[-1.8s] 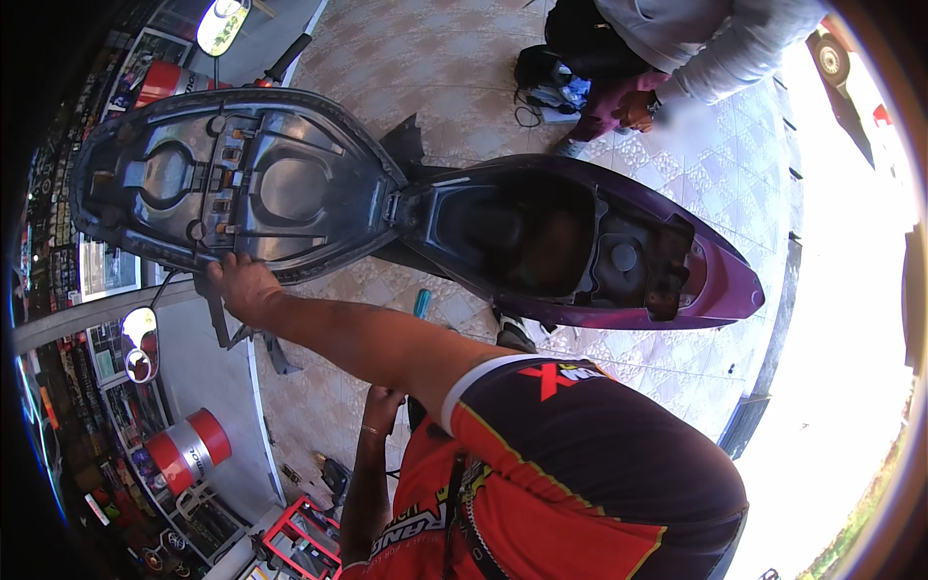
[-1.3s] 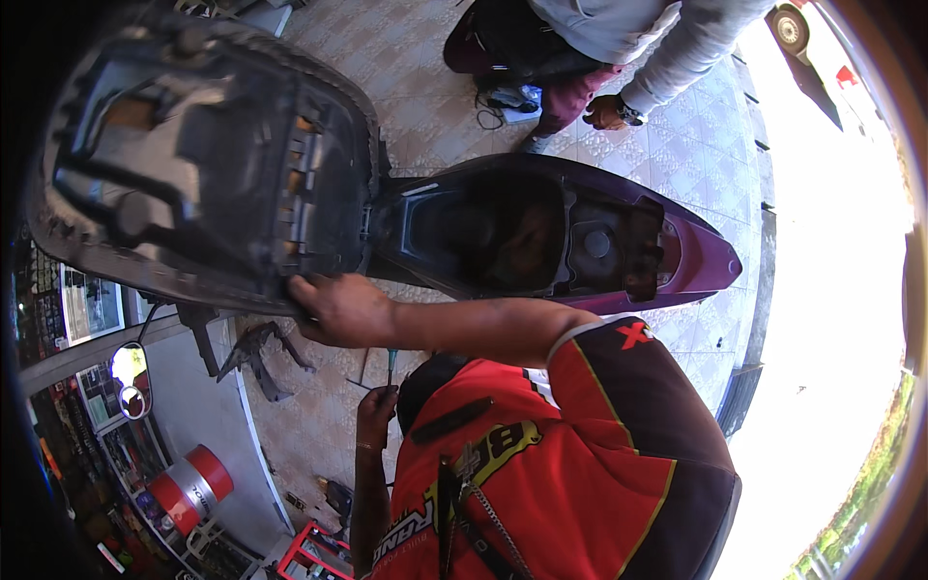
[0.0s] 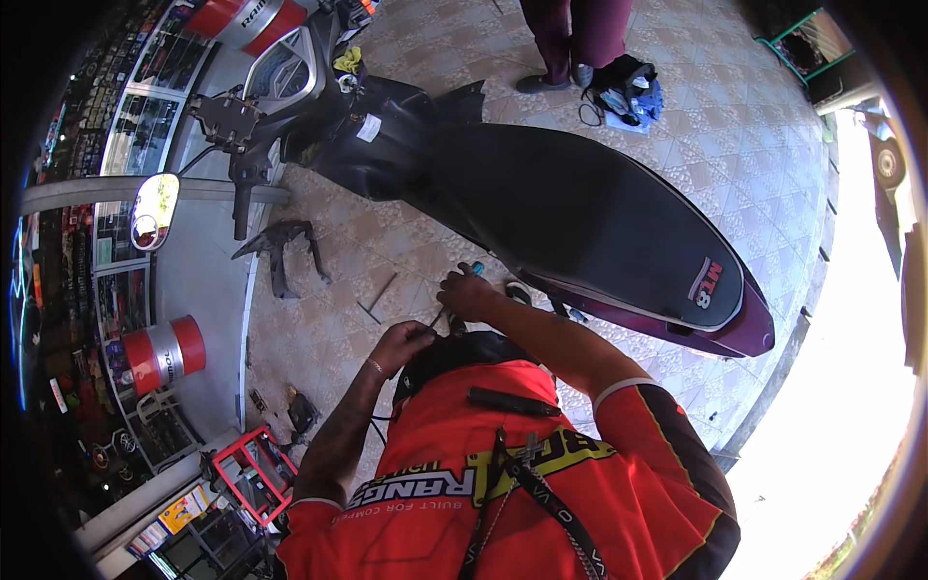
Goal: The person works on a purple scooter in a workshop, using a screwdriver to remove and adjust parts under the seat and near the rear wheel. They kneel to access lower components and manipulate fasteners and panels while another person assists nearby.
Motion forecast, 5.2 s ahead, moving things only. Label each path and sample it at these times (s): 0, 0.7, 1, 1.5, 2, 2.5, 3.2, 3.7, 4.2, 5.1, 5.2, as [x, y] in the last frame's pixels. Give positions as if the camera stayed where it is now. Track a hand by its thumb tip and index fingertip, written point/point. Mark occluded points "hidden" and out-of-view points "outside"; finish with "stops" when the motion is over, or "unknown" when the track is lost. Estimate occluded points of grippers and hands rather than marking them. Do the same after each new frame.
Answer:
long screwdriver with teal handle: [447, 302] [552, 359] [418, 319] [362, 323] [398, 289] [400, 274] [404, 264] [412, 255] [416, 245] stops
left hand: [433, 338]/[434, 334] [395, 355]/[390, 327] [385, 368]/[378, 345] [380, 333]/[384, 337] [409, 295]/[408, 295] [412, 278]/[411, 280] [416, 270]/[416, 271] [423, 262]/[422, 262] [423, 252]/[423, 253] stops
right hand: [449, 304]/[440, 294] [548, 370]/[561, 373] [436, 360]/[437, 355] [375, 349]/[384, 327] [476, 221]/[481, 221] [477, 215]/[483, 219] [475, 217]/[496, 227] [476, 219]/[497, 228] [487, 224]/[500, 230] [406, 211]/[406, 204] [408, 206]/[408, 198]

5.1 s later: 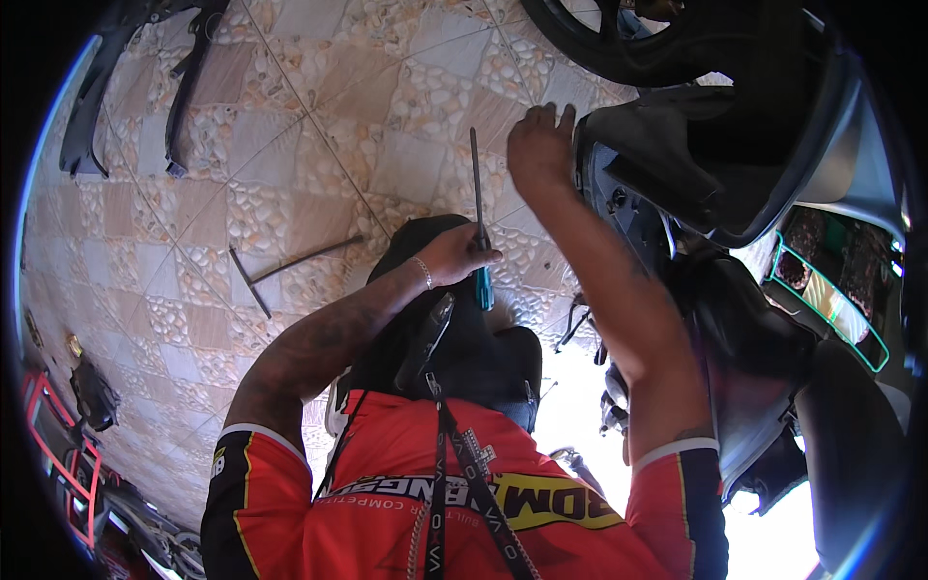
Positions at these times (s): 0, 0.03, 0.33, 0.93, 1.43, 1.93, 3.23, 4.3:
long screwdriver with teal handle: [480, 225] [481, 225] [481, 217] [481, 213] [481, 215] [483, 213] [494, 208] [505, 217]
left hand: [499, 256]/[482, 250] [500, 257]/[483, 251] [502, 253]/[485, 249] [499, 248]/[484, 244] [499, 248]/[484, 244] [505, 247]/[487, 245] [511, 216]/[493, 182] [592, 152]/[605, 99]
right hand: [521, 148]/[525, 130] [535, 143]/[540, 125] [572, 140]/[574, 119] [585, 158]/[579, 138] [577, 185]/[568, 160] [569, 204]/[574, 182] [497, 242]/[511, 232] [604, 215]/[596, 197]

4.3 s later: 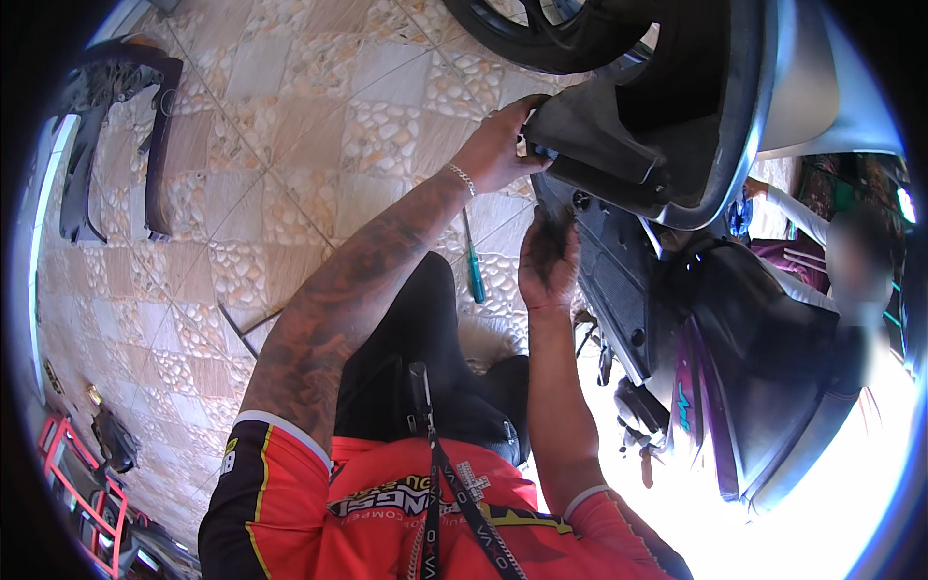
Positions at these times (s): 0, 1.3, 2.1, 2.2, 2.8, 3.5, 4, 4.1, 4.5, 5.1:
left hand: [545, 161]/[546, 99] [500, 148]/[503, 115] [516, 147]/[515, 109] [516, 147]/[515, 110] [519, 139]/[517, 111] [527, 152]/[520, 95] [534, 155]/[523, 98] [532, 155]/[526, 98] [532, 155]/[529, 101] [533, 155]/[530, 104]
right hand: [575, 228]/[564, 210] [621, 339]/[609, 323] [624, 340]/[612, 322] [625, 341]/[615, 322] [568, 295]/[550, 285] [542, 200]/[534, 182] [537, 183]/[525, 164] [532, 201]/[512, 185] [547, 258]/[556, 246] [587, 198]/[593, 191]

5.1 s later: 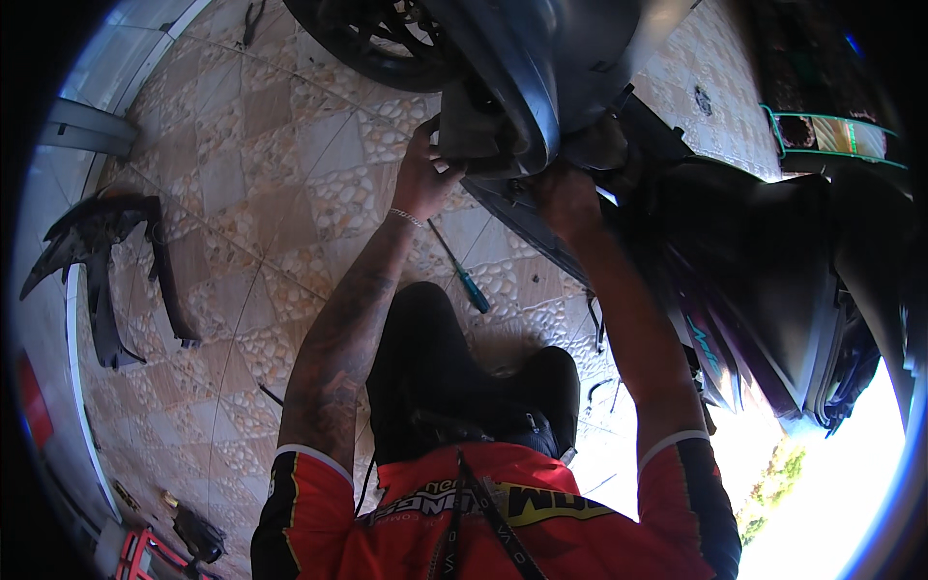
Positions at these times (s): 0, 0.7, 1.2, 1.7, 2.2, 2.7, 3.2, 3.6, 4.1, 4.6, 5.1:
T-handle socket wrench: [271, 394] [271, 394] [271, 394] [301, 386] [291, 363] [292, 354] [296, 362] [296, 369] [302, 295] hidden hidden
small dark bolt: [535, 278] [535, 278] [535, 278] [535, 278] [535, 278] [535, 278] [535, 278] [523, 288] [575, 321] hidden hidden
left hand: [464, 165]/[444, 123] [469, 168]/[441, 121] [379, 275]/[355, 250] [347, 341]/[346, 341] [326, 313]/[322, 306] [331, 310]/[322, 305] [330, 310]/[320, 304] [325, 298]/[315, 293] [302, 296]/[280, 280] [264, 300]/[253, 284] [241, 280]/[272, 275]
right hand: [526, 181]/[531, 172] [530, 217]/[527, 209] [523, 348]/[527, 340] [496, 323]/[501, 315] [462, 316]/[484, 268] [476, 327]/[489, 274] [456, 321]/[485, 273] [519, 290]/[520, 283] [561, 314]/[568, 301] [654, 309]/[647, 290] [640, 308]/[633, 292]

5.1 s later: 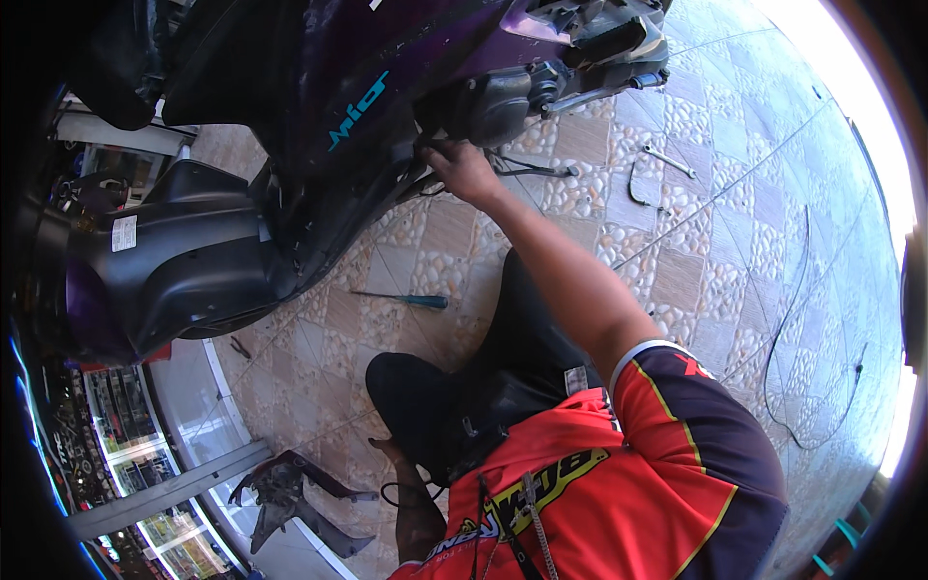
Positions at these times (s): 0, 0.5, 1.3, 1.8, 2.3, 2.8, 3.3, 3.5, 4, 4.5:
small dark bolt: hidden hidden hidden hidden [452, 183] [458, 183] [436, 173] [424, 168] hidden hidden
left hand: [367, 442]/[386, 421] [365, 424]/[355, 427] [355, 276]/[304, 262] [425, 226]/[403, 191] [435, 219]/[417, 186] [434, 219]/[418, 184] [436, 223]/[418, 188] [436, 225]/[417, 194] [437, 223]/[415, 188] [433, 225]/[413, 203]
right hand: [423, 155]/[426, 151] [430, 172]/[437, 152] [408, 164]/[419, 157] [428, 181]/[444, 172] [466, 203]/[449, 188] [457, 194]/[453, 186] [431, 180]/[429, 176] [422, 170]/[421, 168] [418, 160]/[418, 159] [400, 169]/[409, 163]

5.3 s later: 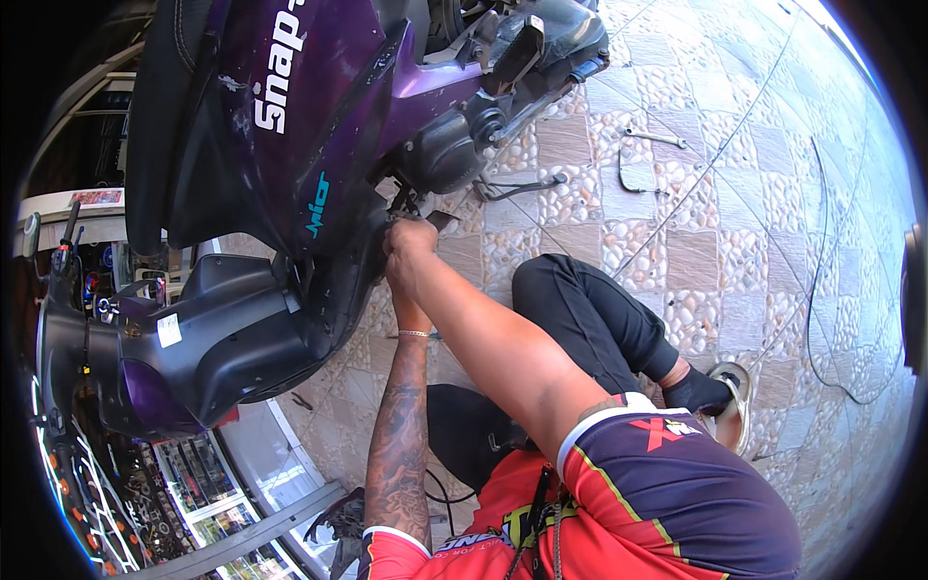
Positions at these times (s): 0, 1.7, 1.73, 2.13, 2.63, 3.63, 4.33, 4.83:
left hand: [440, 273]/[413, 254] [447, 281]/[414, 249] [447, 281]/[413, 248] [447, 275]/[413, 244] [446, 273]/[399, 244] [417, 263]/[403, 243] [427, 267]/[398, 243] [426, 263]/[393, 238]

